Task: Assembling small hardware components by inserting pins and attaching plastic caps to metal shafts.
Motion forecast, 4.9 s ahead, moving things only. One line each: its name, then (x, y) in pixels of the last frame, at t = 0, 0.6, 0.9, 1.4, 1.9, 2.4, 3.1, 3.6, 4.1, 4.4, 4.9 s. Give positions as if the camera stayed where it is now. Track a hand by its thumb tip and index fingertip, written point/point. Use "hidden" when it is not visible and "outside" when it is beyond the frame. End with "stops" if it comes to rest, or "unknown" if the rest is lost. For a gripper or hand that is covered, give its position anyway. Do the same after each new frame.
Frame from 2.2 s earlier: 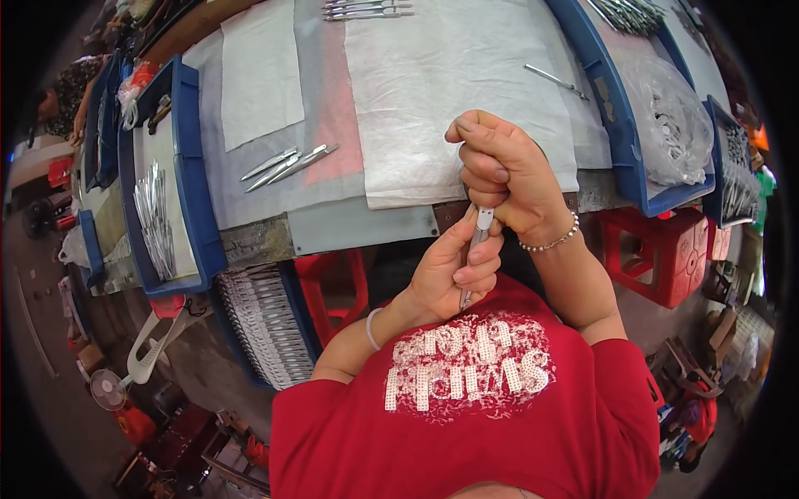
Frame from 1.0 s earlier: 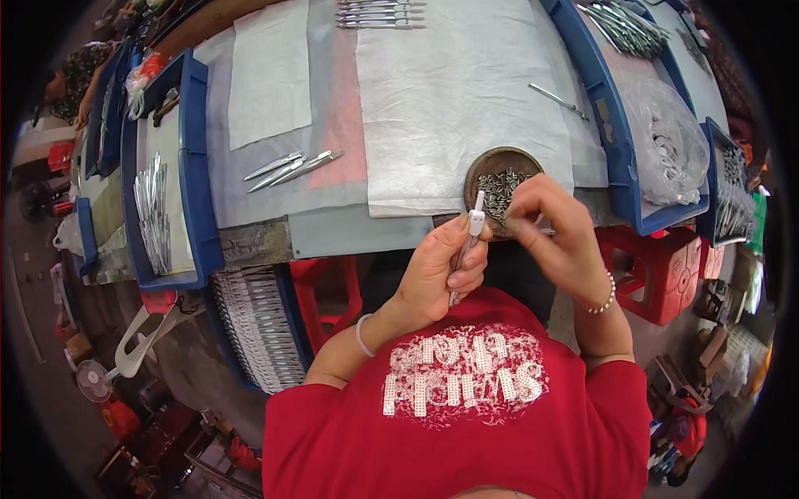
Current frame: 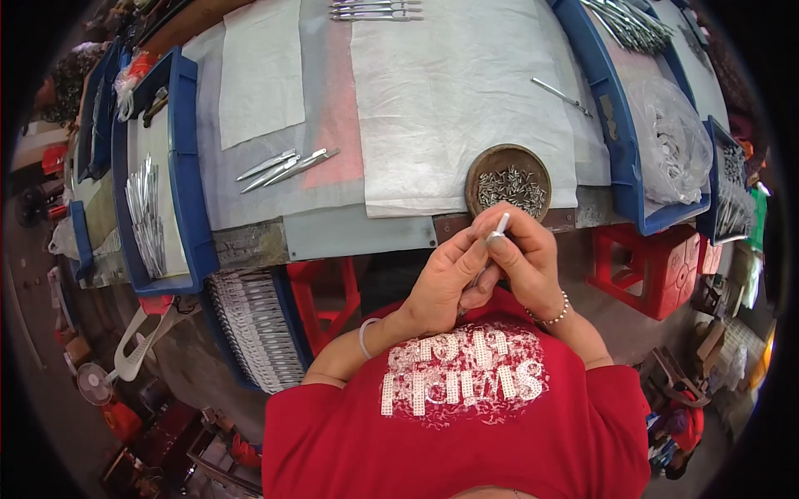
metal shaft with white cap: (483, 262) (461, 258) (459, 254) (465, 253) (470, 258) (479, 261) (469, 265) (436, 256) (399, 273) (371, 56) (367, 30)
small metal pin: hidden hidden (517, 180) (503, 222) (481, 243) (489, 253) hidden hidden hidden hidden hidden
left hand: (482, 248)/(507, 229) (452, 229)/(480, 243) (450, 226)/(479, 238) (457, 221)/(487, 234) (463, 228)/(482, 243) (477, 245)/(489, 252) (466, 230)/(492, 244) (444, 225)/(464, 219) (423, 215)/(436, 225) (306, 177)/(322, 148) (284, 215)/(281, 194)
right hand: (491, 248)/(482, 240) (525, 184)/(528, 182) (527, 184)/(533, 180) (518, 222)/(515, 214) (488, 248)/(501, 243) (494, 255)/(499, 236) (520, 188)/(508, 186) (477, 225)/(464, 208) (441, 250)/(430, 235) (415, 59)/(406, 53) (397, 30)/(396, 25)

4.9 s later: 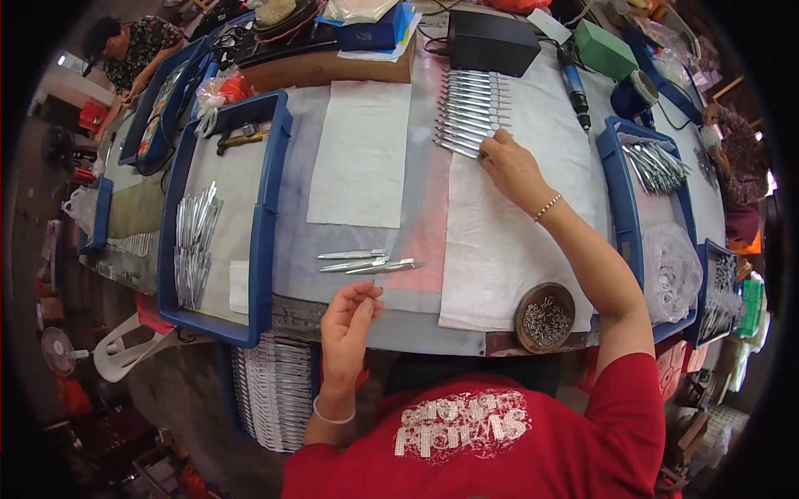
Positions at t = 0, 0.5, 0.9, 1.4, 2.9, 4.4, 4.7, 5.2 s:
tapered metal shaft: (352, 254) (365, 254) (363, 251) (464, 323) (509, 365) (520, 354) (516, 354) (523, 361)
left hand: (370, 303)/(370, 283) (364, 252)/(363, 244) (367, 254)/(361, 245) (429, 314)/(422, 309) (506, 364)/(508, 360) (509, 354)/(513, 343) (504, 361)/(505, 353) (512, 372)/(511, 366)
right hand: (489, 161)/(490, 155) (535, 299)/(533, 285) (513, 368)/(514, 353) (489, 367)/(486, 341) (511, 336)/(507, 341) (526, 353)/(529, 346) (516, 357)/(519, 347) (520, 366)/(526, 356)

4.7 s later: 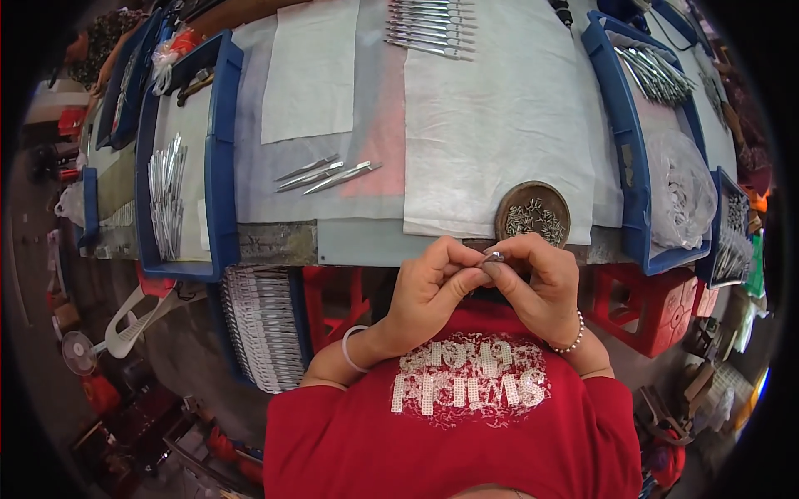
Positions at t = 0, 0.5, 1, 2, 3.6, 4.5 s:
tapered metal shaft: (489, 262) (499, 272) (480, 292) (489, 297) (532, 294) (511, 294)
left hand: (477, 272)/(479, 262) (487, 285)/(486, 278) (489, 276)/(484, 274) (499, 275)/(492, 272) (539, 268)/(542, 291) (517, 262)/(528, 286)
right hand: (491, 267)/(494, 254) (495, 277)/(502, 264) (492, 253)/(499, 261) (498, 248)/(507, 257) (691, 201)/(690, 193) (694, 195)/(697, 189)

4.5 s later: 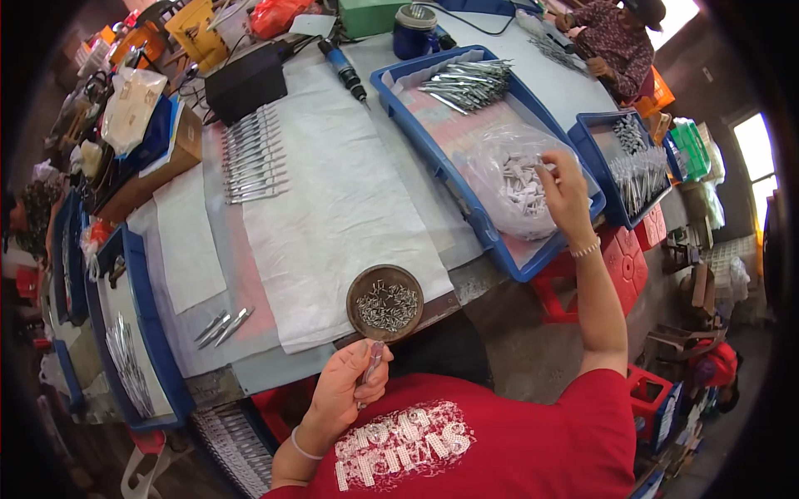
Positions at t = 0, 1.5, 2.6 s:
tapered metal shaft: (371, 369) (366, 386) (367, 375)
white plastic cap: (544, 166) (359, 363) (360, 345)
right hand: (543, 170)/(544, 162) (356, 281)/(352, 305) (329, 274)/(325, 292)

